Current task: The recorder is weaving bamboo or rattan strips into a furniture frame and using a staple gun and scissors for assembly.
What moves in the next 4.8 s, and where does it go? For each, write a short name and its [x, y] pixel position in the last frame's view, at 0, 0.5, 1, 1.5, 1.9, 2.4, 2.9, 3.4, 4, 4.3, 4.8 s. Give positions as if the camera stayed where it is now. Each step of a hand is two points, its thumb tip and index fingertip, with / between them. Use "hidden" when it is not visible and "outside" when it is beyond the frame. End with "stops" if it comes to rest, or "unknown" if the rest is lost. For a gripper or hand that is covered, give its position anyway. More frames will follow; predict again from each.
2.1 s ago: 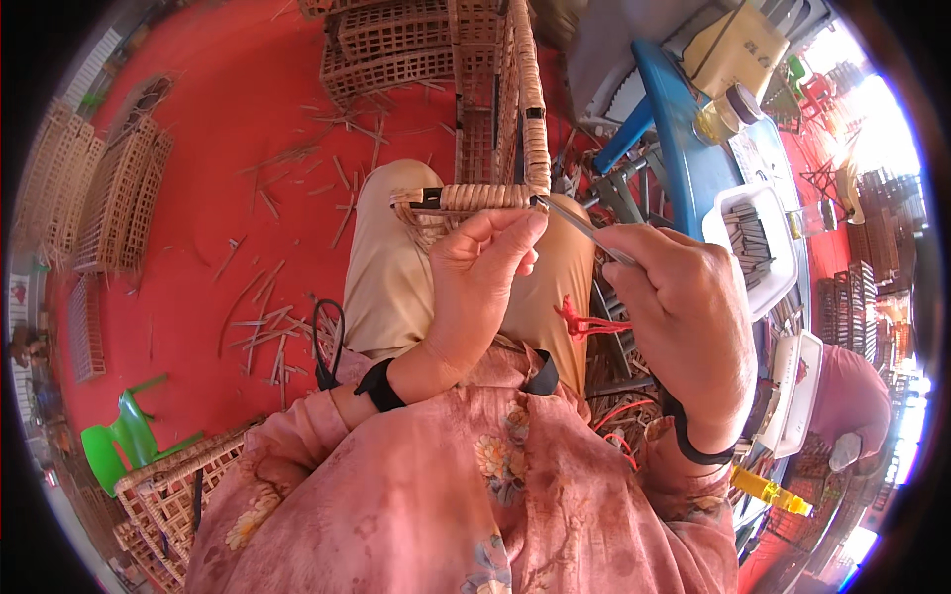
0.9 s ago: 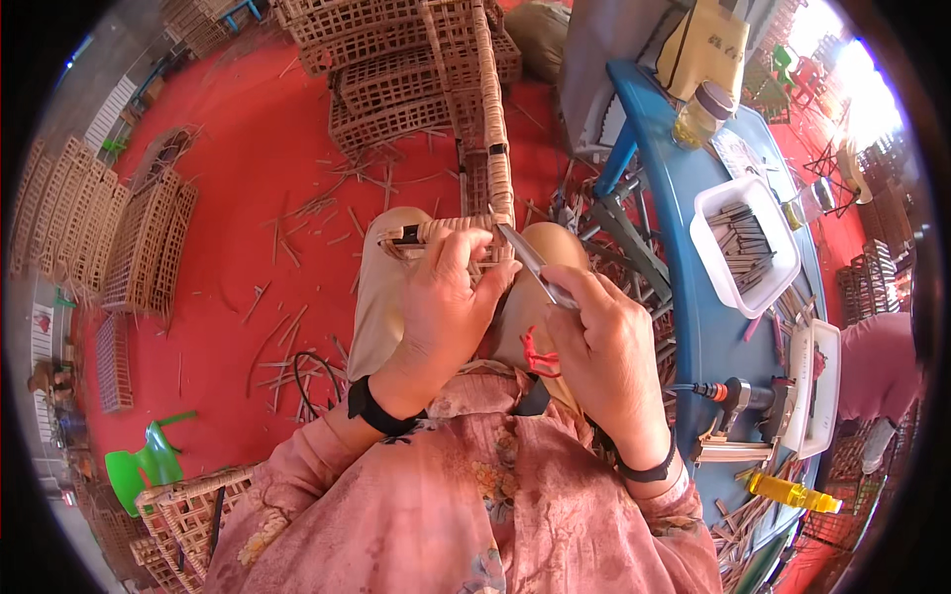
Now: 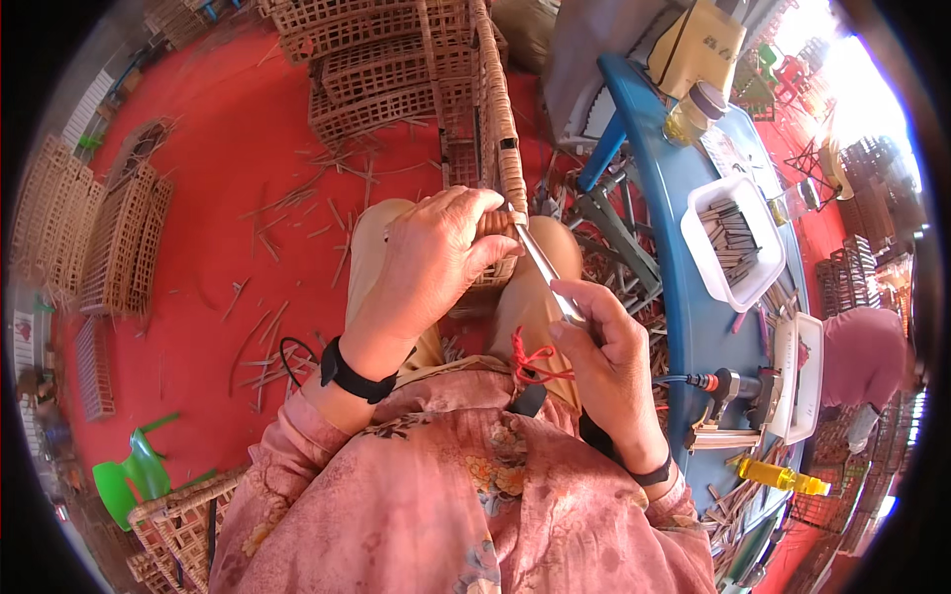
woven rattan basket frame: [487, 144] [492, 142] [490, 146] [501, 139] [524, 141] [532, 137] [536, 137] [494, 142] stops
metal blade tool with red cord: [556, 287] [582, 267] [548, 215] [538, 205] [504, 207] [494, 204] [498, 206] [543, 208] [598, 224] [600, 250] [607, 248]
left hand: [516, 245]/[497, 205] [521, 231]/[498, 209] [502, 208]/[498, 189] [515, 202]/[508, 197] [492, 218]/[487, 196] [493, 203]/[489, 197] [500, 215]/[499, 210] [503, 223]/[505, 195] [522, 220]/[517, 212] [519, 233]/[516, 221] [513, 240]/[514, 227]
right hand: [559, 327]/[560, 291] [548, 317]/[559, 287] [490, 247]/[521, 229] [511, 245]/[542, 220] [463, 242]/[511, 213] [480, 238]/[507, 216] [474, 241]/[500, 219] [507, 237]/[530, 221] [594, 275]/[601, 227] [642, 287]/[634, 253] [656, 279]/[633, 250]

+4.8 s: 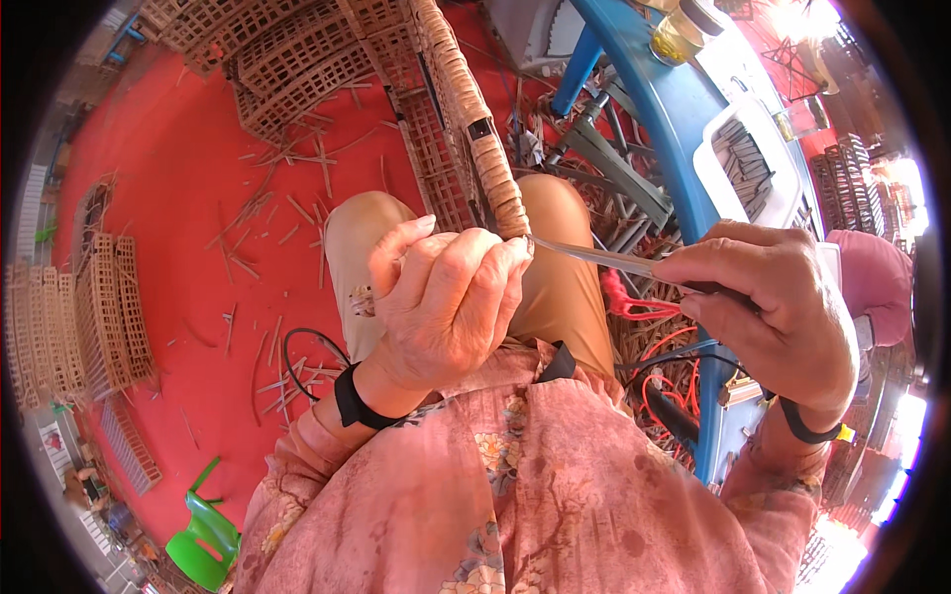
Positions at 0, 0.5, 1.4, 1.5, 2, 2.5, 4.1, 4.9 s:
woven rattan basket frame: [455, 134] [464, 132] [437, 136] [448, 133] [450, 133] [434, 135] stops
metal blade tool with red cord: [639, 266] [657, 259] [611, 260] [615, 296] [618, 286] [613, 258] [567, 242] [576, 236]
left hand: [513, 259]/[512, 248] [522, 263]/[524, 249] [499, 263]/[505, 244] [514, 263]/[519, 245] [519, 255]/[519, 244] [506, 257]/[504, 242] [503, 232]/[493, 231] [531, 236]/[494, 213]
right hand: [703, 305]/[673, 268] [724, 296]/[695, 259] [701, 297]/[655, 254] [668, 368]/[644, 312] [666, 338]/[647, 303] [689, 294]/[646, 263] [642, 297]/[597, 247] [629, 277]/[596, 235]

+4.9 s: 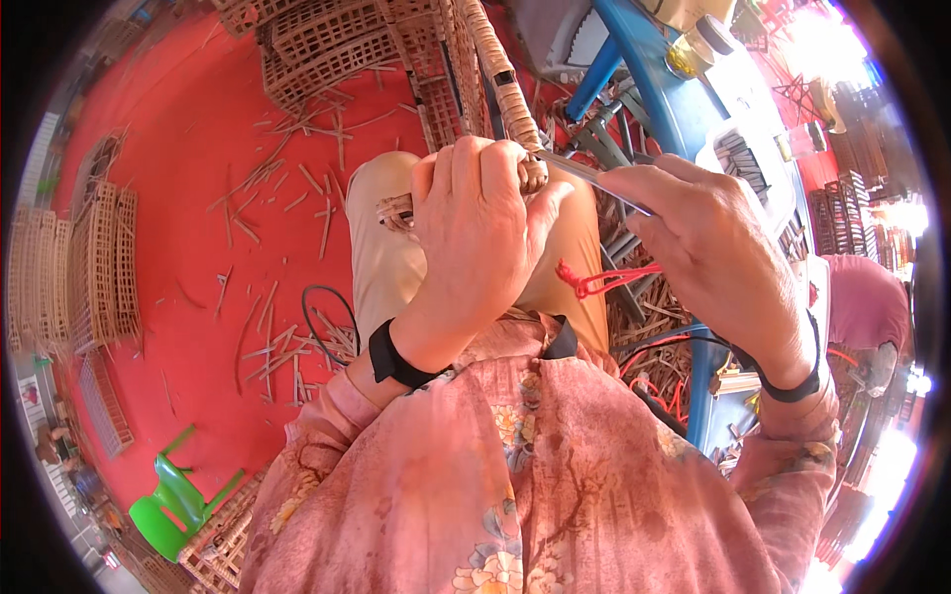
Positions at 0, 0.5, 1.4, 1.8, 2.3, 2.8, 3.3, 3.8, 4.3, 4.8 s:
woven rattan basket frame: [475, 89] [495, 83] [524, 76] [530, 80] [530, 75] [510, 56] [516, 49] [560, 103] [590, 118] [541, 103]
metal blade tool with red cord: [597, 178] [606, 176] [571, 170] [556, 168] [552, 162] [564, 186] [575, 211] [585, 237] [602, 241] [631, 223]
left hand: [552, 188]/[525, 158] [549, 181]/[536, 165] [507, 186]/[502, 148] [501, 183]/[487, 157] [517, 166]/[478, 148] [489, 137]/[445, 134] [498, 134]/[464, 130] [539, 230]/[524, 208] [544, 229]/[534, 206] [590, 217]/[577, 194]
right hand: [641, 219]/[615, 179] [649, 207]/[626, 174] [612, 231]/[619, 229] [596, 210]/[593, 195] [590, 208]/[585, 192] [542, 188]/[549, 185] [544, 185]/[554, 185] [598, 297]/[612, 282] [610, 304]/[625, 284] [667, 280]/[653, 237]

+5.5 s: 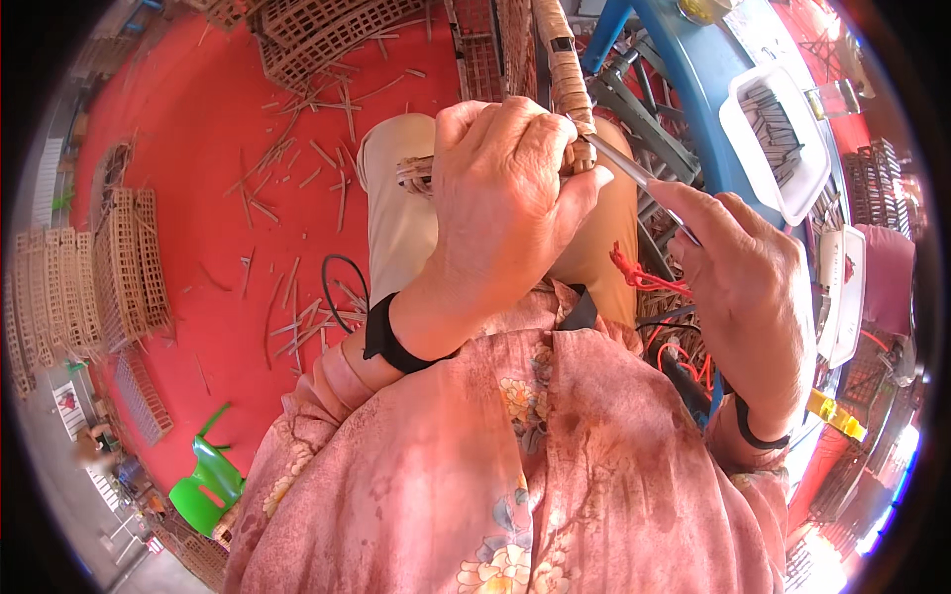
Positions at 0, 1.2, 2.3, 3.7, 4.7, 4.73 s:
woven rattan basket frame: [532, 62] [542, 56] [546, 47] [550, 66] stops
metal blade tool with red cord: [646, 181] [648, 172] [640, 173] [583, 116] [589, 142] [588, 142]
left hand: [593, 171]/[570, 142] [585, 169]/[570, 141] [597, 168]/[555, 124] [566, 174]/[552, 128] [574, 174]/[560, 127] [575, 173]/[558, 128]
right hand: [694, 248]/[670, 193] [697, 234]/[674, 182] [688, 252]/[665, 198] [553, 183]/[579, 135] [545, 182]/[575, 161] [544, 184]/[574, 162]

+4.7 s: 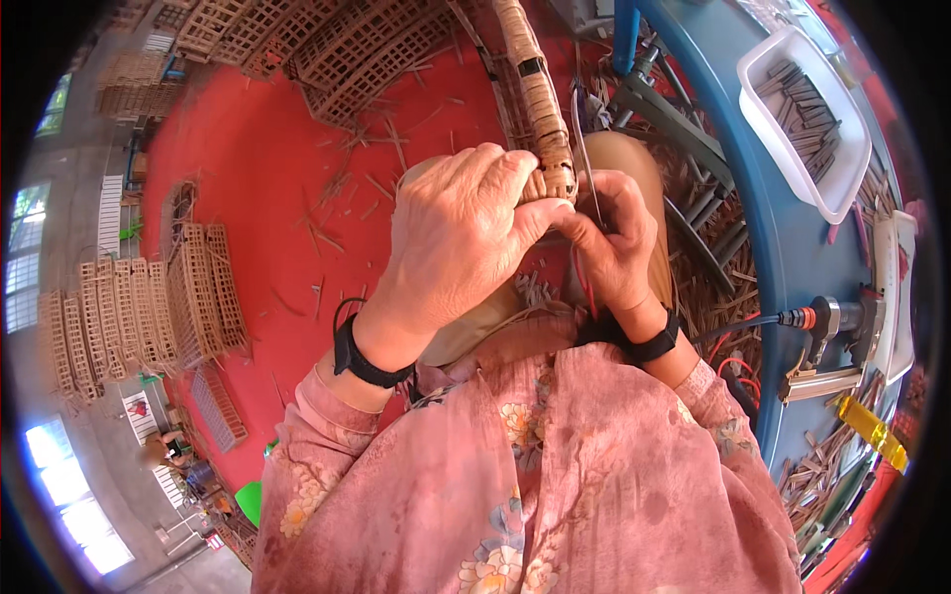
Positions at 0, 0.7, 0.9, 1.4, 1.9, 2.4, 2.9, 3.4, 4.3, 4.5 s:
woven rattan basket frame: [526, 95] [541, 99] [533, 147] [483, 82] [480, 67] [481, 56] [484, 62] [486, 69] [515, 88] [516, 84]
metal blade tool with red cord: [588, 166] [633, 141] [647, 155] [577, 96] [583, 68] [586, 53] [590, 48] [586, 59] [632, 210] [724, 229]
left hand: [560, 209]/[531, 167] [586, 180]/[534, 182] [576, 122]/[499, 128] outside outside outside outside outside [575, 181]/[525, 162] [540, 169]/[517, 144]
right hand: [547, 217]/[578, 189] [594, 191]/[603, 182] [599, 183]/[613, 174] [536, 127]/[571, 104] [542, 101]/[574, 79] [540, 83]/[566, 68] [546, 66]/[569, 58] [550, 79]/[572, 71] [637, 240]/[638, 215] [723, 278]/[721, 233]

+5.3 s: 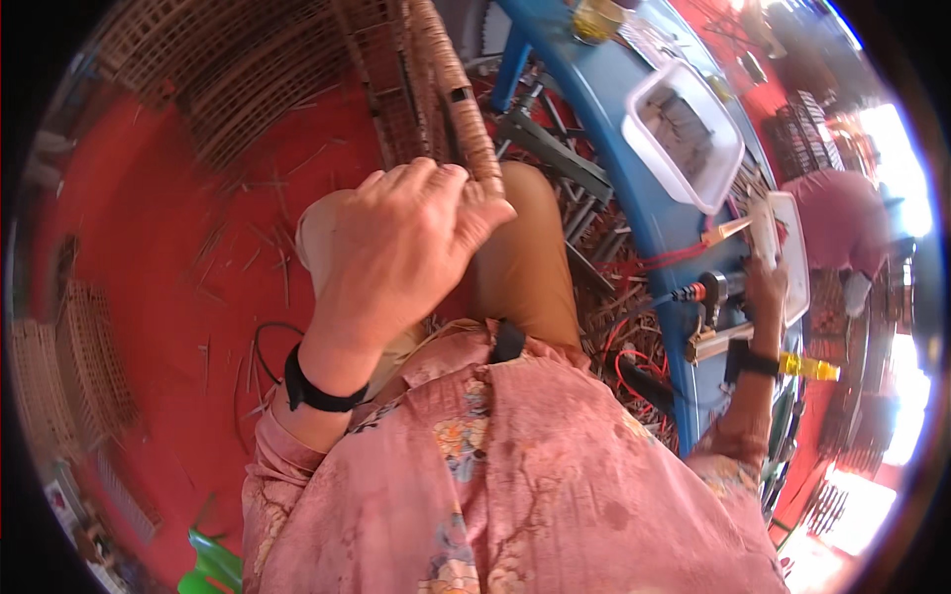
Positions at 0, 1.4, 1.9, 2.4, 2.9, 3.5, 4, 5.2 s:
woven rattan basket frame: [438, 111] [400, 122] [400, 124] [399, 123] [403, 122] [399, 124] [393, 122] [447, 103]
pneumatic staple gun: [728, 301] [663, 200] [617, 159] [584, 144] [538, 146] [567, 160] [611, 185] [733, 288]
left hand: [491, 203]/[436, 202] [509, 194]/[460, 189] [514, 198]/[469, 181] [512, 204]/[472, 195] [507, 192]/[470, 189] [502, 187]/[469, 185] [495, 188]/[453, 189] [485, 201]/[465, 174]
right hand: [741, 258]/[752, 243] [749, 280]/[719, 239] [706, 200]/[680, 200] [649, 81]/[666, 110] [594, 167]/[630, 178] [590, 200]/[631, 212] [653, 207]/[651, 230] [727, 280]/[749, 276]

